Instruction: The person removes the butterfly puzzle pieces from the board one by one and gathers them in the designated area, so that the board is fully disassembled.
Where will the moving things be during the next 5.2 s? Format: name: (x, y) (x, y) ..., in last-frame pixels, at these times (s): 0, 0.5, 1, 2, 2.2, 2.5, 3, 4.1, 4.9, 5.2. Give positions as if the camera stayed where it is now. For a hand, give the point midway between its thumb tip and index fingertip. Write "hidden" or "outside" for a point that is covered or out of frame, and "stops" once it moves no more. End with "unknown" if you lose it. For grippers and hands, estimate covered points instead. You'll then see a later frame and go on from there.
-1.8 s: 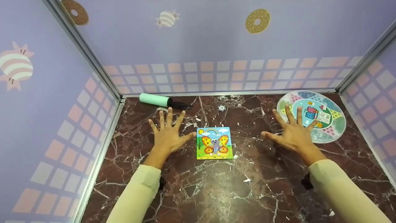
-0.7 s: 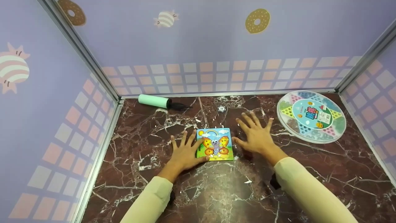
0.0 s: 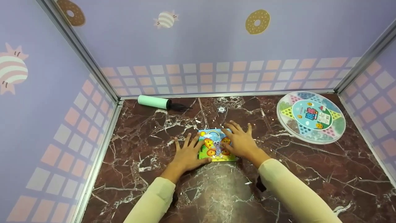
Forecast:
puzzle piece with yellow sun: (205, 135) (205, 135) (205, 135) (204, 136) (204, 136) (204, 136) (204, 136) (208, 134) (235, 131) (241, 131)
right hand: (218, 133) (209, 137) (204, 136) (200, 133) (200, 134) (200, 134) (199, 134) (205, 132) (232, 133) (237, 133)

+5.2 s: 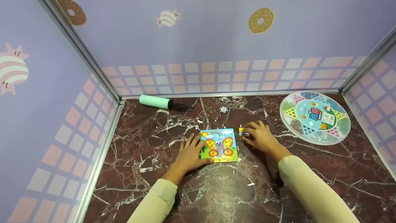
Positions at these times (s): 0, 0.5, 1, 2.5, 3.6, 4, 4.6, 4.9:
right hand: (240, 134) (241, 135) (240, 135) (218, 134) (210, 133) stops

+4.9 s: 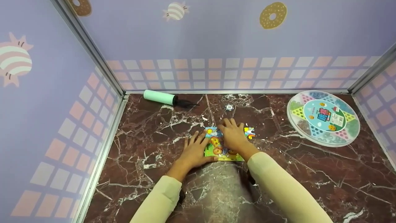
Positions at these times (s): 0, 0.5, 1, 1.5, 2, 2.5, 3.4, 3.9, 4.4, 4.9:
blue puzzle piece with rainbow: (220, 133) (220, 133) (220, 133) (221, 132) (222, 132) (223, 131) (233, 131) (244, 132) (257, 131) (264, 132)
right hand: (216, 130) (216, 132) (216, 132) (214, 132) (215, 135) (216, 134) (228, 131) (239, 131) (252, 130) (259, 130)

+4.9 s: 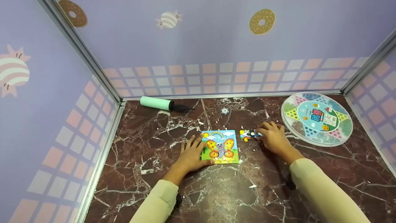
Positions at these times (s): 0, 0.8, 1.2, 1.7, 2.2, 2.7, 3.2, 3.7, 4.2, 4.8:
right hand: (254, 133) (252, 133) (251, 134) (251, 134) (252, 133) (251, 134) (249, 133) (240, 132) (230, 135) (226, 136)

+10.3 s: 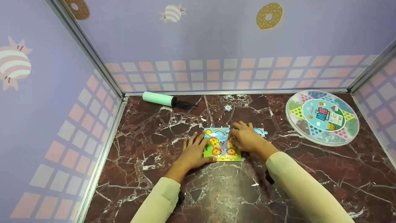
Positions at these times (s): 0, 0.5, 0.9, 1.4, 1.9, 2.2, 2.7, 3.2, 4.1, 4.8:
puzzle piece with white cloud: (233, 133) (235, 133) (238, 133) (244, 132) (251, 131) (259, 131) (269, 131) stops
right hand: (228, 137) (229, 137) (233, 138) (239, 136) (248, 134) (255, 132) (265, 132) (269, 134) stops

